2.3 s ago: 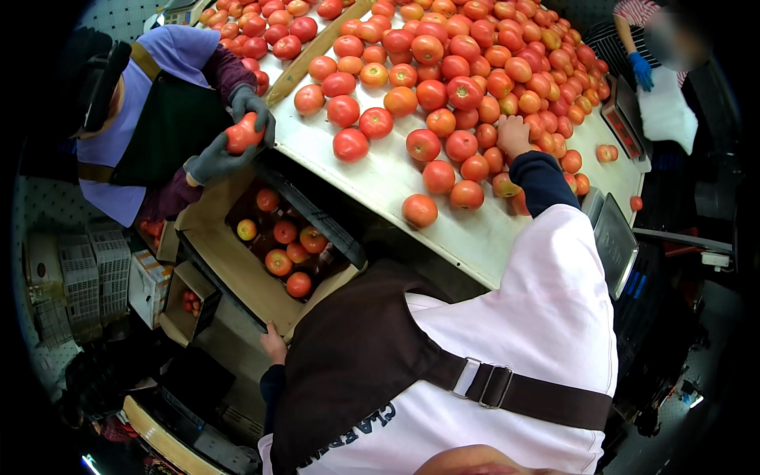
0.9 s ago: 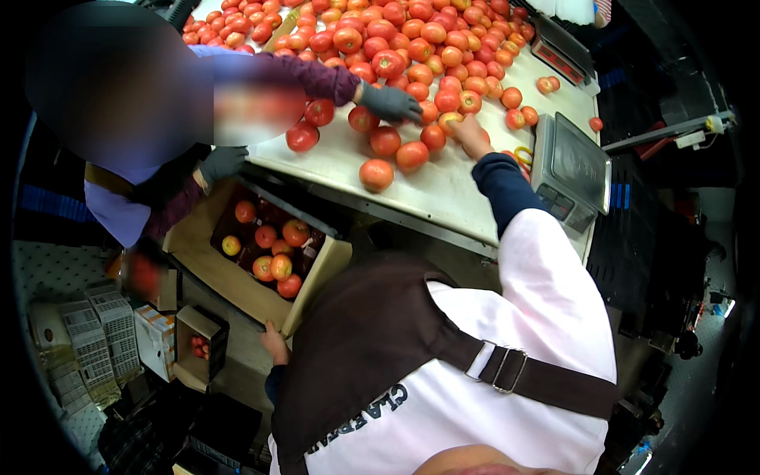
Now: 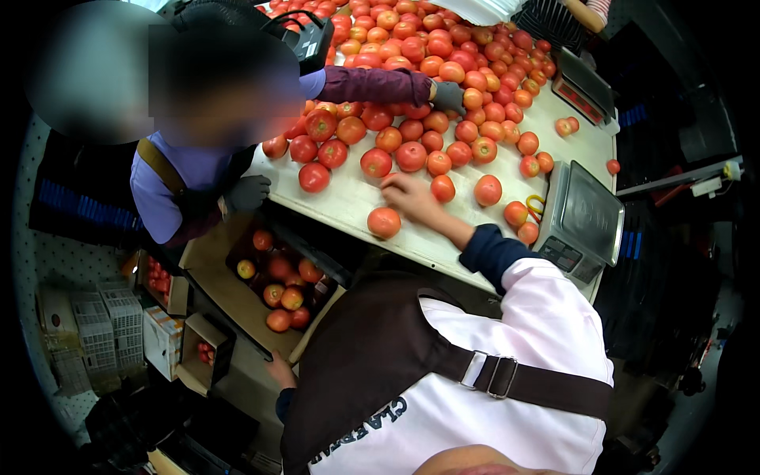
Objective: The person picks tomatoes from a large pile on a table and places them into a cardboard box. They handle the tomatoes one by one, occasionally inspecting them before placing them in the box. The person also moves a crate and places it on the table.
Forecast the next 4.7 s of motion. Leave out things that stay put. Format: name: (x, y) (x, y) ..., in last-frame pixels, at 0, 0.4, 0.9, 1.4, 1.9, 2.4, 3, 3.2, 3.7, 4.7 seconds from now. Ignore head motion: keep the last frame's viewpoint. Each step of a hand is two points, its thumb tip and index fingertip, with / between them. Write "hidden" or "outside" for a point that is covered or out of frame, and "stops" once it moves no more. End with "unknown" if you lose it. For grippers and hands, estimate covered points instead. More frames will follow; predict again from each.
large orange-red tomato: hidden hidden hidden hidden (450, 109) (441, 135) (449, 140) (449, 140) (449, 140) hidden
left hand: (274, 351)/(271, 353) (286, 340)/(277, 338) (309, 310)/(308, 312) (307, 306)/(308, 308) (304, 311)/(306, 312) (303, 313)/(305, 314) (303, 313)/(305, 313) (303, 312)/(304, 313) (302, 311)/(304, 314) (305, 306)/(305, 308)
right hand: (382, 198)/(378, 193) (468, 117)/(465, 115) (445, 70)/(450, 55) (446, 89)/(455, 73) (446, 127)/(444, 102) (440, 152)/(433, 134) (443, 113)/(444, 107) (435, 105)/(442, 108) (431, 107)/(442, 81) (412, 93)/(411, 87)

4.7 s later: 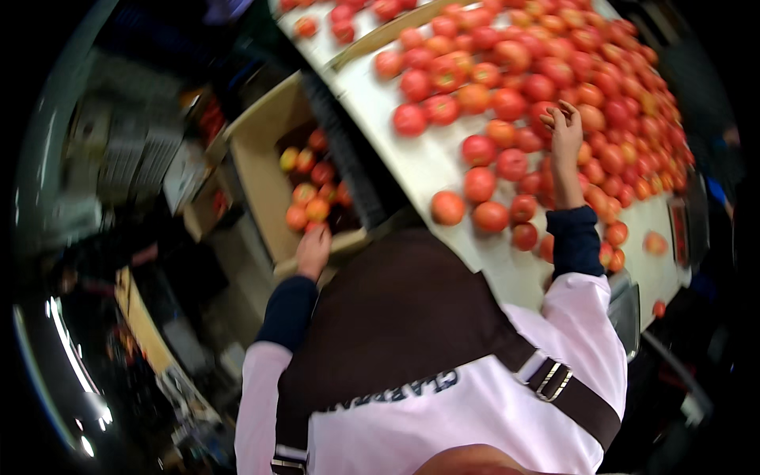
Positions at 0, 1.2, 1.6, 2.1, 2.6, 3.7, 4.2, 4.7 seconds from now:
left hand: (327, 231)/(326, 231) (337, 227)/(334, 228) (279, 224)/(261, 224) (280, 228)/(273, 229) (279, 229)/(273, 228) (280, 228)/(274, 229) (282, 225)/(275, 226) (286, 229)/(284, 232)
right hand: (556, 109)/(558, 101) (366, 183)/(368, 159) (367, 182)/(372, 159) (370, 177)/(378, 159) (369, 176)/(379, 166) (376, 173)/(386, 157) (381, 171)/(388, 157) (385, 169)/(392, 156)

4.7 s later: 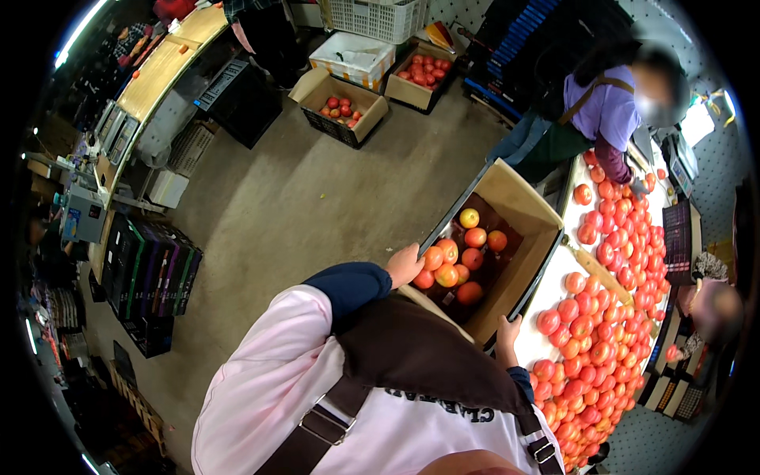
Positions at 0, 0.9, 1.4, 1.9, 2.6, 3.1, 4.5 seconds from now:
cardboard-lined black crate: (479, 254) (467, 242) (433, 205) (401, 130) (396, 119) (380, 103) (363, 105)
left hand: (424, 259)/(415, 254) (382, 233)/(389, 218) (341, 199)/(353, 189) (329, 140)/(340, 126) (343, 124)/(345, 120) (336, 91)/(340, 91) (316, 114)/(315, 118)
right hand: (503, 316)/(511, 313) (496, 294)/(502, 291) (454, 260)/(463, 257) (443, 151)/(458, 148) (436, 121)/(447, 122) (414, 109)/(419, 110) (371, 180)/(369, 186)

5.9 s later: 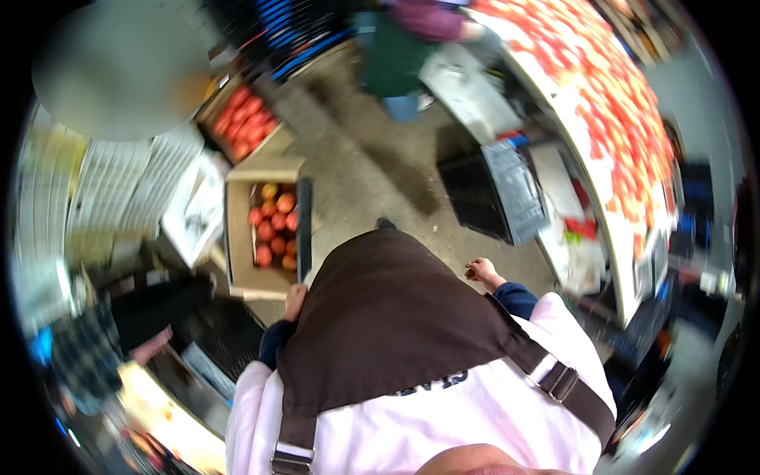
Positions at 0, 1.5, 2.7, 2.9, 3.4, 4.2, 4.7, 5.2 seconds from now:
left hand: (304, 286)/(305, 292) (487, 287)/(482, 284) (569, 347)/(567, 343) (577, 349)/(575, 345) (596, 376)/(594, 373) (593, 397)/(593, 394) (582, 425)/(582, 423) (564, 445)/(565, 443)
right hand: (470, 263)/(466, 266) (459, 403)/(455, 399) (495, 423)/(492, 421) (516, 423)/(514, 419) (498, 398)/(495, 398) (519, 441)/(519, 439) (520, 445)/(519, 443) (510, 465)/(508, 464)

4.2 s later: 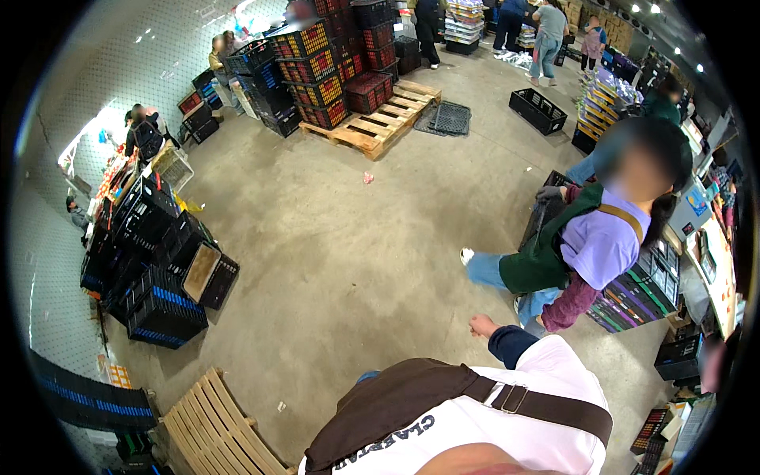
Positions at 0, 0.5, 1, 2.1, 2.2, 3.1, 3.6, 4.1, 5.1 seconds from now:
black lidded crate with yellow and red liner: (300, 42) (300, 42) (300, 42) (300, 42) (300, 42) (301, 39) (304, 41) (311, 45) (316, 44)
left hand: (317, 428)/(318, 431) (257, 310)/(258, 314) (259, 228)/(259, 234) (252, 56)/(253, 57) (256, 45)/(258, 46) (278, 32)/(285, 30) (284, 34)/(291, 32) (305, 27)/(308, 27) (300, 29)/(300, 29)
right hand: (470, 325)/(470, 330) (434, 294)/(437, 297) (394, 203)/(397, 205) (294, 68)/(293, 71) (281, 57)/(280, 60) (283, 36)/(277, 44) (277, 41)/(276, 48) (278, 43)/(274, 48) (274, 52)/(277, 56)

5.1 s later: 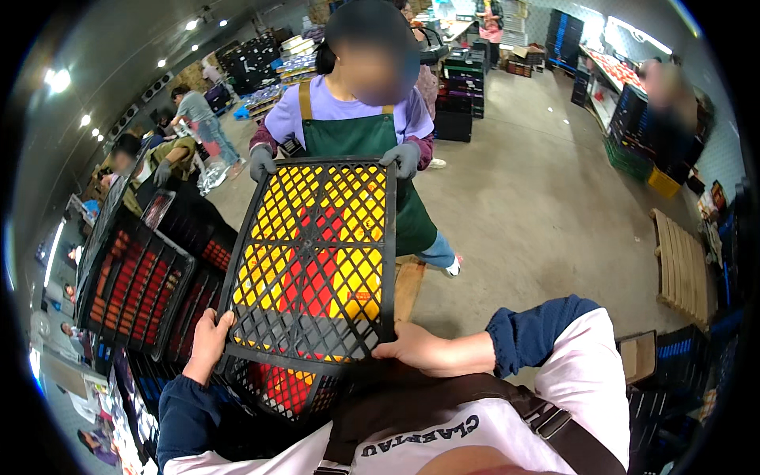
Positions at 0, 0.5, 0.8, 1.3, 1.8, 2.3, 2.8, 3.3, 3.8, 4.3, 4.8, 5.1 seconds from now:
black lidded crate with yellow and red liner: (313, 259) (424, 232) (426, 225) (423, 218) (422, 214) (432, 206) (438, 194) (450, 169) (468, 135) (464, 109) (469, 99) (470, 90)
left hand: (226, 316)/(219, 326) (329, 248)/(316, 256) (352, 246)/(347, 255) (369, 256)/(365, 261) (366, 248)/(354, 254) (379, 236)/(369, 244) (392, 215)/(379, 222) (413, 197)/(408, 203) (442, 150)/(436, 155) (444, 117)/(440, 119) (455, 109)/(451, 111) (459, 95)/(456, 97)
right hand: (372, 351)/(379, 344) (467, 313)/(460, 318) (477, 273)/(475, 278) (468, 267)/(469, 268) (455, 269)/(461, 272) (472, 246)/(476, 249) (472, 235)/(477, 240) (489, 196)/(494, 203) (499, 152)/(504, 158) (489, 125)/(492, 131) (493, 109)/(495, 112) (489, 103)/(491, 106)

